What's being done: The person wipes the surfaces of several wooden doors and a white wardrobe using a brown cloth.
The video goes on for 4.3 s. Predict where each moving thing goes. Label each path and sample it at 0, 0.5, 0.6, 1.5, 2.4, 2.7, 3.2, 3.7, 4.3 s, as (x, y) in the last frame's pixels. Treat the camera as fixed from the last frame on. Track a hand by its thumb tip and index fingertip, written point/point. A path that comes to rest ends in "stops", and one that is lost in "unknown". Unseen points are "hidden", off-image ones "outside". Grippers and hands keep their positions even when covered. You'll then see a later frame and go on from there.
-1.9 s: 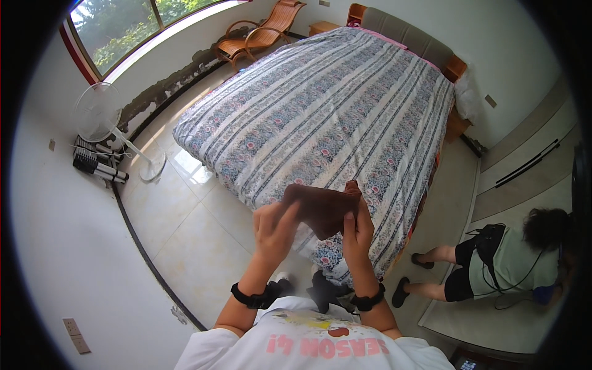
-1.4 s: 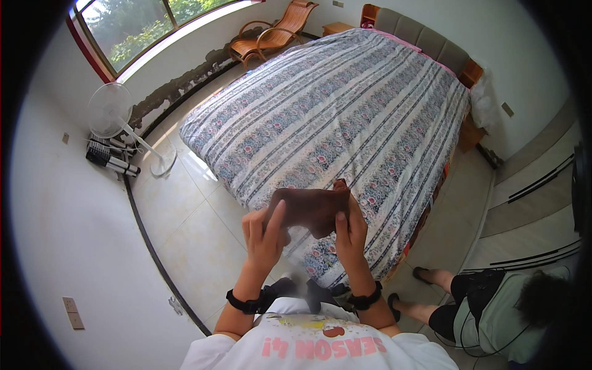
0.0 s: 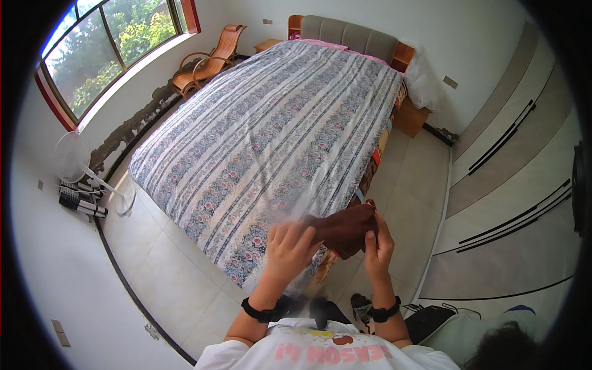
brown cloth: (343, 228) (385, 239) (399, 232) (512, 231) (552, 246) (558, 242) (540, 268) (551, 295) hidden
left hand: (317, 240)/(313, 227) (359, 239)/(364, 221) (373, 236)/(380, 218) (509, 221)/(515, 213) (546, 247)/(555, 237) (556, 239)/(565, 230) (542, 259)/(552, 246) unknown
right hand: (369, 228)/(371, 208) (409, 241)/(413, 223) (421, 236)/(424, 219) (516, 242)/(518, 241) (556, 251)/(565, 246) (556, 250)/(565, 247) (533, 283)/(542, 285) unknown

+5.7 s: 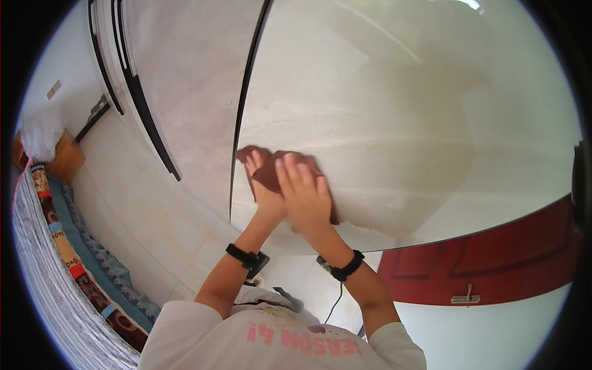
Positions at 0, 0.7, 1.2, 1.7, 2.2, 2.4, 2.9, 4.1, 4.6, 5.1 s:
brown cloth: (276, 174) (413, 201) (306, 170) (386, 182) (348, 189) (309, 182) (391, 170) (342, 170) (331, 212) (315, 208)
left hand: (298, 176)/(279, 152) (413, 218)/(441, 201) (284, 157)/(259, 124) (399, 196)/(416, 169) (347, 195)/(350, 166) (312, 178)/(299, 152) (392, 163)/(417, 121) (335, 179)/(346, 145) (326, 203)/(323, 177) (325, 204)/(311, 190)
right hand: (291, 185)/(284, 161) (416, 238)/(449, 222) (325, 165)/(344, 135) (409, 212)/(432, 193) (356, 204)/(383, 184) (314, 191)/(328, 168) (396, 187)/(421, 159) (361, 181)/(371, 147) (363, 219)/(378, 205) (321, 228)/(320, 222)

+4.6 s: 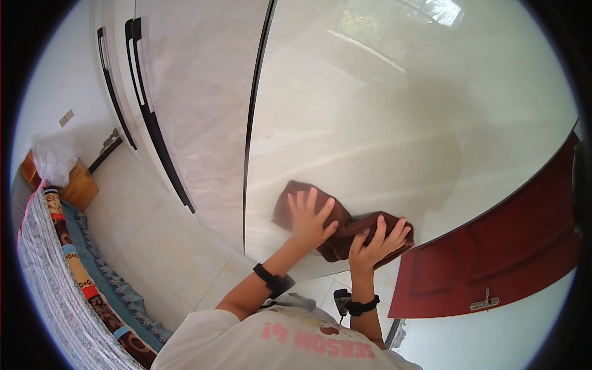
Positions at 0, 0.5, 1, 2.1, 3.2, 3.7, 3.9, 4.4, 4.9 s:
brown cloth: (341, 227) (327, 223) (432, 287) (499, 260) (513, 216) (502, 219) (502, 203) (487, 196) (474, 186)
left hand: (337, 220)/(333, 195) (336, 221)/(323, 207) (438, 282)/(445, 275) (502, 249)/(508, 249) (510, 217)/(512, 212) (501, 216)/(505, 213) (500, 200)/(504, 195) (487, 196)/(489, 194) (474, 186)/(475, 183)
right hand: (371, 230)/(384, 216) (333, 242)/(332, 236) (428, 296)/(438, 293) (498, 284)/(501, 283) (514, 221)/(517, 216) (504, 227)/(511, 226) (504, 209)/(511, 207) (484, 197)/(490, 194) (469, 184)/(473, 182)

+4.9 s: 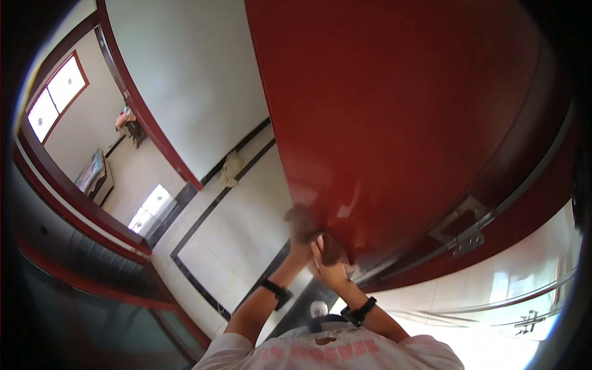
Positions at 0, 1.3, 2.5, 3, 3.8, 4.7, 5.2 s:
brown cloth: (319, 236) (320, 165) (318, 101) (361, 122) (333, 72) (339, 132) outside
left hand: (315, 229)/(307, 217) (302, 182)/(295, 135) (292, 140)/(300, 114) (318, 104)/(344, 65) (306, 146)/(315, 103) (317, 146)/(303, 79) unknown
right hand: (309, 259)/(308, 242) (325, 184)/(333, 147) (269, 107)/(249, 55) (436, 127)/(505, 83) (290, 71)/(269, 25) (380, 129)/(415, 60) unknown

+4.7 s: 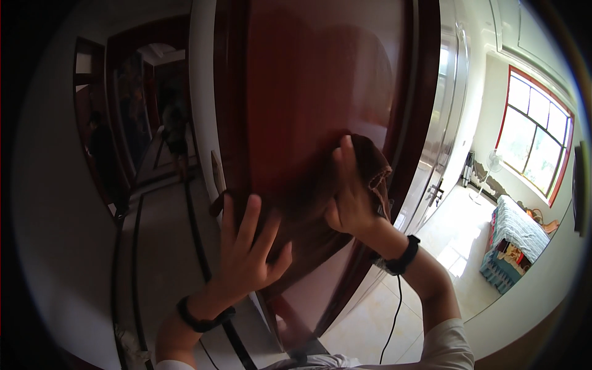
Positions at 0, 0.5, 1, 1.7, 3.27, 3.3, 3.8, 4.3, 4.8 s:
brown cloth: (310, 222) (315, 106) (308, 102) (322, 116) (310, 113) (305, 110) (300, 123) (303, 172) (286, 233)
left hand: (285, 246)/(268, 204) (300, 71)/(305, 16) (278, 86)/(276, 27) (291, 105)/(313, 47) (268, 110)/(273, 37) (269, 108)/(264, 35) (262, 154)/(231, 91) (280, 191)/(267, 126) (262, 260)/(248, 208)
right hand: (321, 203)/(328, 152) (342, 61)/(358, 17) (319, 55)/(321, 27) (362, 70)/(387, 31) (339, 62)/(361, 19) (333, 56)/(354, 10) (313, 47)/outside (359, 125)/(376, 77) (325, 218)/(332, 174)

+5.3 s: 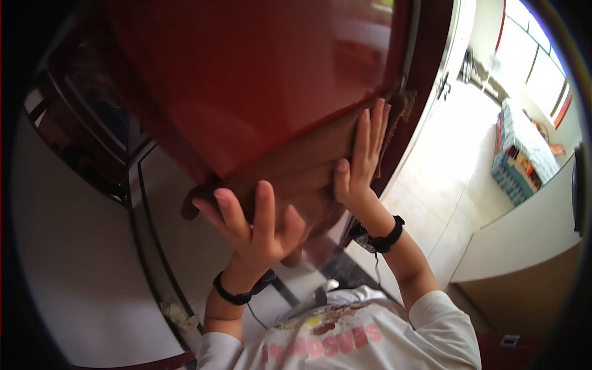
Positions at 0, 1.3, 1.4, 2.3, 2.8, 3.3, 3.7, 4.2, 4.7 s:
brown cloth: (301, 176) (309, 203) (311, 210) (301, 232) (297, 237) (293, 225) (303, 211) (304, 235) (296, 238)
left hand: (288, 211)/(263, 180) (277, 218)/(278, 183) (284, 224)/(288, 197) (290, 245)/(302, 234) (284, 245)/(272, 231) (290, 224)/(262, 199) (305, 235)/(294, 202) (299, 234)/(293, 220) (282, 240)/(282, 230)
right hand: (339, 156)/(362, 108) (321, 201)/(336, 168) (324, 206)/(337, 178) (321, 221)/(338, 194) (310, 229)/(332, 206) (300, 251)/(321, 222) (314, 238)/(339, 201) (314, 247)/(330, 229) (312, 250)/(326, 232)

